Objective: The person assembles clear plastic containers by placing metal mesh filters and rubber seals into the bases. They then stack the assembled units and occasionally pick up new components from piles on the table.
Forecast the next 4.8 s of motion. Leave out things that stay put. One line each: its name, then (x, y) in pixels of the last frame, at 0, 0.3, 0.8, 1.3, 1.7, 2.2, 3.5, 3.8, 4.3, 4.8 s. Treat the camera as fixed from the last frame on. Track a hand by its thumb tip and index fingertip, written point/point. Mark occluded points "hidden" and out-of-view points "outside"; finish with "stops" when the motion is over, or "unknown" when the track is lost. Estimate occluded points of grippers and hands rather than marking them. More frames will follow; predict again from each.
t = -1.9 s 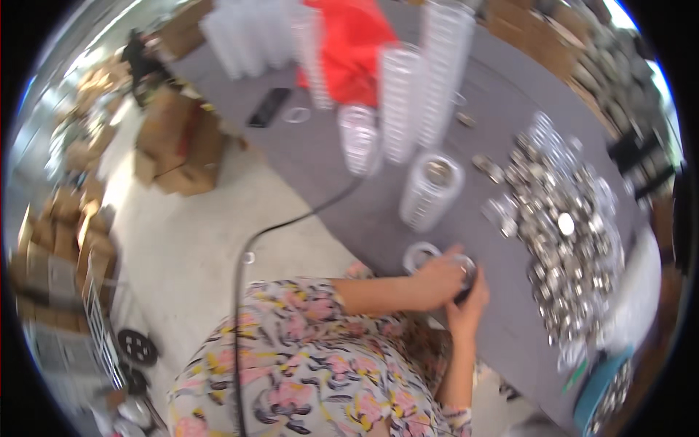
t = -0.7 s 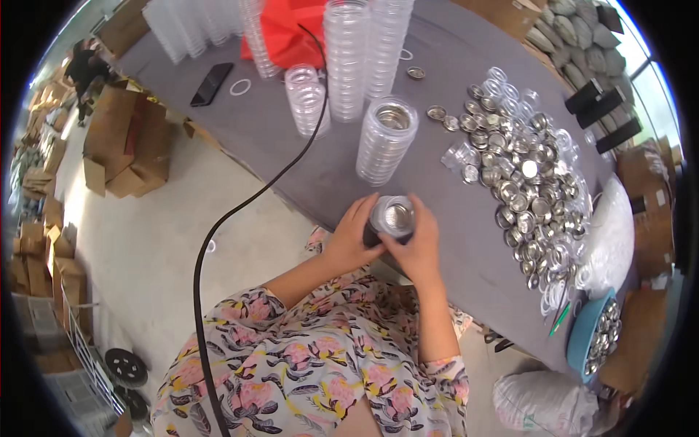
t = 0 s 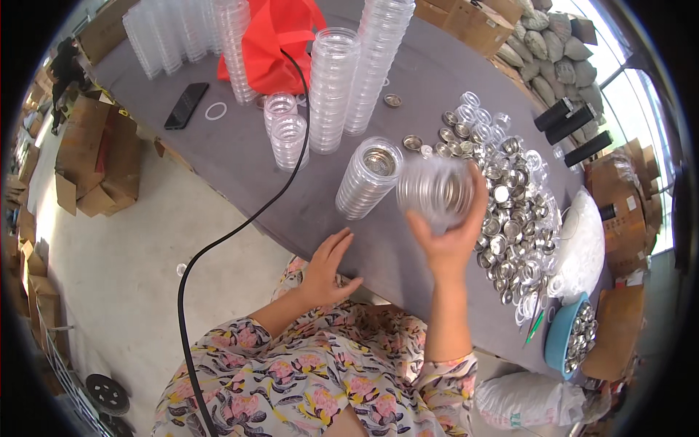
tall stack of clear lids with metal filters: (367, 178) (367, 178) (375, 172) (401, 114) stops
clear plastic lid with metal filter: (439, 192) (390, 151) (386, 152) (409, 87) (409, 87) (409, 87) hidden hidden hidden hidden
clear plastic lid with metal filter: (426, 194) (383, 159) hidden hidden hidden hidden hidden hidden hidden hidden
short stack of clear plastic lids: (281, 110) (281, 110) (281, 110) (281, 110) (281, 110) (281, 110) (282, 112) (283, 142) (379, 222) (426, 243)
short stack of clear plastic lids: (289, 142) (289, 142) (289, 142) (289, 142) (289, 142) (289, 142) (293, 147) (311, 173) (411, 246) (449, 265)
left hand: (355, 278)/(348, 234) (348, 266)/(333, 221) (376, 200)/(379, 149) (404, 114)/(418, 83) (303, 161)/(259, 129) (314, 218)/(311, 204) (293, 136)/(282, 98) (306, 164)/(290, 122) (390, 241)/(380, 191) (407, 261)/(412, 215)
right hand: (399, 210)/(458, 166) (373, 183)/(404, 121) (342, 222)/(373, 186) (362, 167)/(391, 144) (367, 179)/(405, 155) (377, 237)/(400, 214) (283, 170)/(317, 142) (305, 197)/(335, 164) (395, 260)/(430, 235) (420, 276)/(457, 257)

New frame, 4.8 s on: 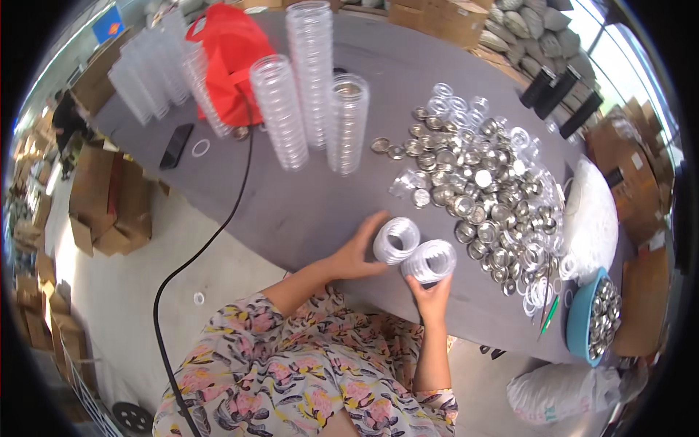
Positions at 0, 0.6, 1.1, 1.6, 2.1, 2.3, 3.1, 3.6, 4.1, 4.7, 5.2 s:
clear plastic ring lid: (404, 185) (384, 199) (371, 195) stops
round metal mesh filter: (421, 198) (421, 198) (421, 198) (407, 203) (410, 216) (400, 237) (398, 236) (402, 235) (401, 237) (398, 228) (328, 235)
round metal mesh filter: hidden hidden hidden hidden hidden (494, 260) (451, 287) (451, 293) (435, 257) (444, 256) (349, 251)
clear plastic ring lid: hidden hidden hidden hidden hidden hidden hidden hidden (398, 237) (399, 227) (328, 236)
clear plastic ring lid: hidden hidden hidden hidden hidden hidden hidden hidden (434, 258) (445, 257) (347, 254)
left hand: (387, 262)/(385, 216) (368, 214)/(380, 207) (403, 202)/(417, 194) (400, 210)/(413, 196) (386, 228)/(398, 217) (374, 249)/(392, 239) (375, 257)/(395, 247) (381, 260)/(405, 246) (379, 266)/(405, 247) (382, 238)/(393, 230) (307, 248)/(318, 236)
right hand: (406, 276)/(445, 252) (442, 277)/(450, 256) (436, 279)/(447, 255) (432, 275)/(445, 253) (488, 268)/(504, 256) (487, 266)/(498, 257) (465, 284)/(471, 277) (439, 304)/(445, 295) (429, 279)/(433, 269) (441, 272)/(443, 263) (340, 275)/(341, 261)

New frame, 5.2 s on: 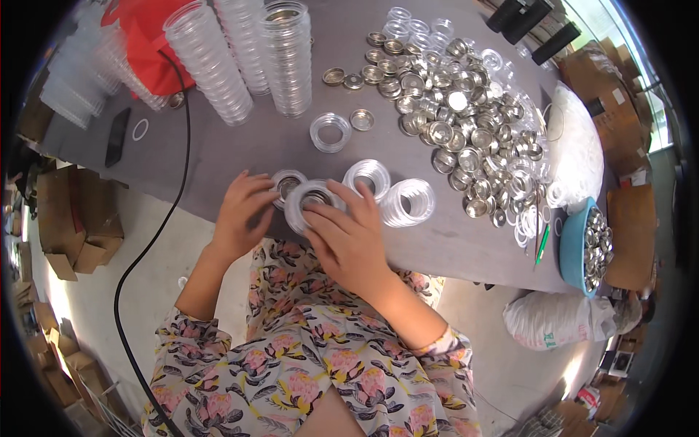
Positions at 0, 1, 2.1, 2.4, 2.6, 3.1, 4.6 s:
short stack of clear plastic lids: (367, 181) (367, 181) (367, 181) (367, 181) (365, 203) (365, 221) (365, 221)
round metal mesh filter: (362, 119) (364, 120) (368, 185) (368, 185) (364, 183) (353, 176) hidden
round metal mesh filter: (315, 203) hidden (283, 166) (283, 166) (283, 166) (283, 166) hidden
round metal mesh filter: hidden (460, 181) (413, 201) (412, 202) (425, 193) (412, 188) (282, 155)
clear plastic ring lid: (288, 189) (292, 174) (292, 174) (292, 174) (292, 174) (292, 174) hidden
clear plastic ring lid: (313, 208) hidden (284, 166) (284, 166) (284, 166) (284, 166) hidden
left hand: (269, 207)/(277, 191) (353, 135)/(359, 126) (349, 206)/(361, 193) (355, 205)/(361, 198) (357, 206)/(366, 196) (344, 193)/(346, 182) (273, 187)/(276, 158)
right hand: (310, 233)/(308, 216) (453, 189)/(465, 180) (406, 227)/(412, 214) (404, 222)/(408, 210) (420, 212)/(423, 198) (399, 217)/(402, 200) (293, 177)/(284, 165)

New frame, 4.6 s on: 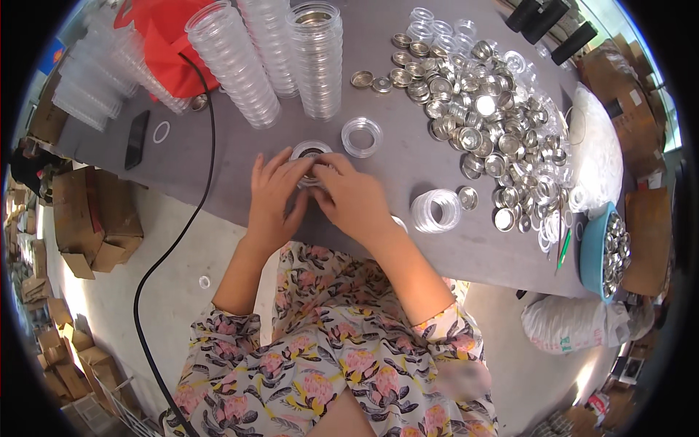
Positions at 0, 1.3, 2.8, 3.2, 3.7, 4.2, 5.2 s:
short stack of clear plastic lids: (398, 225) (398, 225) (398, 225) (398, 225) (397, 234) (383, 217) (446, 207)
round metal mesh filter: (466, 198) (474, 190) (439, 205) (440, 206) stops
clear plastic ring lid: hidden (425, 160) (387, 184) (390, 181) (393, 228) (380, 215) (442, 204)
left hand: (301, 192)/(305, 164) (421, 218)/(436, 198) (368, 175)/(376, 162) (369, 173)/(378, 160) (373, 241)/(371, 190) (377, 239)/(382, 188) (432, 228)/(457, 174)
right hand: (322, 183)/(313, 171) (468, 205)/(471, 199) (437, 224)/(437, 214) (431, 230)/(440, 212) (373, 256)/(409, 209) (396, 253)/(417, 218) (491, 227)/(497, 215)

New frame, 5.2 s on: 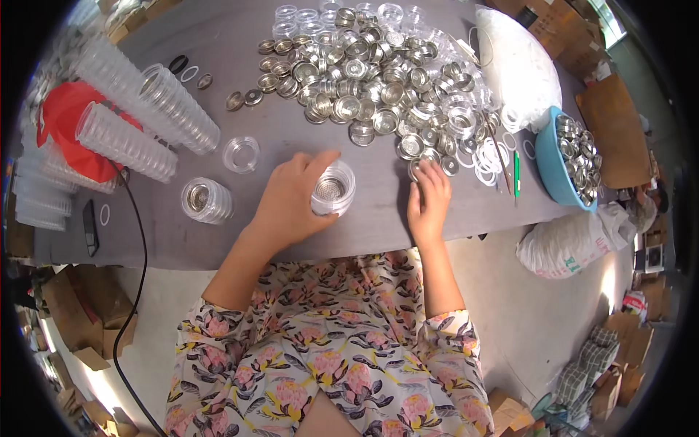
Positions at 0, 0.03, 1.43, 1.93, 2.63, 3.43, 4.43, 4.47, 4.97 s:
round metal mesh filter: (418, 170) (416, 172) (335, 186) (220, 173) (191, 197) (191, 197) (191, 197) (191, 197) hidden
clear plastic ring lid: (332, 186) (332, 187) (335, 188) (220, 173) (192, 197) (192, 197) (192, 197) (192, 197) hidden
clear plastic lid with metal filter: hidden hidden hidden (335, 191) (329, 193) (333, 191) (268, 172) (242, 168) (190, 195)
left hand: (333, 213)/(333, 151) (333, 214)/(333, 152) (335, 216)/(340, 200) (206, 179)/(212, 172) (306, 218)/(309, 198) (328, 221)/(336, 201) (248, 172)/(255, 167) (225, 171)/(233, 164) (197, 202)/(190, 187)
right hand: (411, 186)/(412, 172) (408, 187)/(409, 173) (320, 221)/(343, 165) (320, 216)/(342, 166) (367, 190)/(388, 157) (343, 220)/(352, 174) (315, 222)/(340, 168) (316, 221)/(341, 168) (319, 224)/(348, 166)

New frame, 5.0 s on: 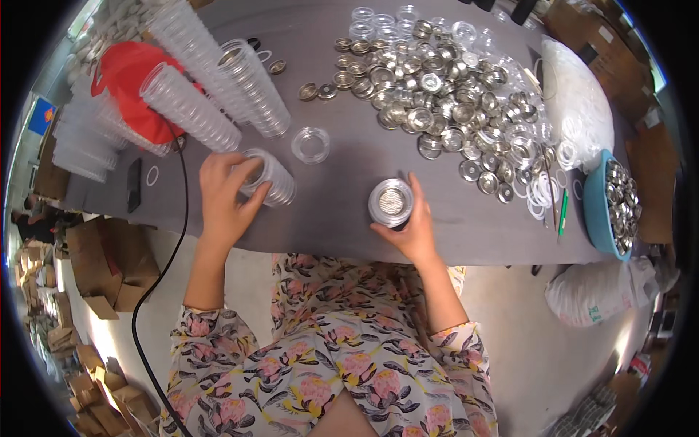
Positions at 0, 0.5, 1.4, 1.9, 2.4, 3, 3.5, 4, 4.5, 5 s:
round metal mesh filter: hidden (427, 147) (360, 182) (367, 190) (390, 206) hidden hidden hidden hidden hidden
round metal mesh filter: hidden hidden (425, 153) (425, 153) (425, 153) (425, 153) (425, 153) (425, 153) (421, 158) (392, 204)
clear plastic lid with metal filter: (391, 202) (391, 202) (393, 196) (417, 182) (429, 189) (389, 199) (265, 165) (238, 164) stops
left hand: (260, 181)/(256, 165) (387, 182)/(393, 166) (362, 206)/(358, 192) (367, 212)/(370, 203) (384, 228)/(391, 214) (382, 224)/(391, 187) (284, 196)/(258, 149) (250, 189)/(229, 149) (359, 240)/(364, 220) (384, 222)/(391, 211)
right hand: (374, 226)/(412, 174) (433, 177)/(436, 158) (382, 214)/(395, 193) (421, 189)/(423, 191) (411, 199)/(427, 199) (379, 235)/(422, 183) (379, 228)/(404, 188) (419, 187)/(426, 169) (414, 169)/(427, 154) (391, 229)/(410, 187)

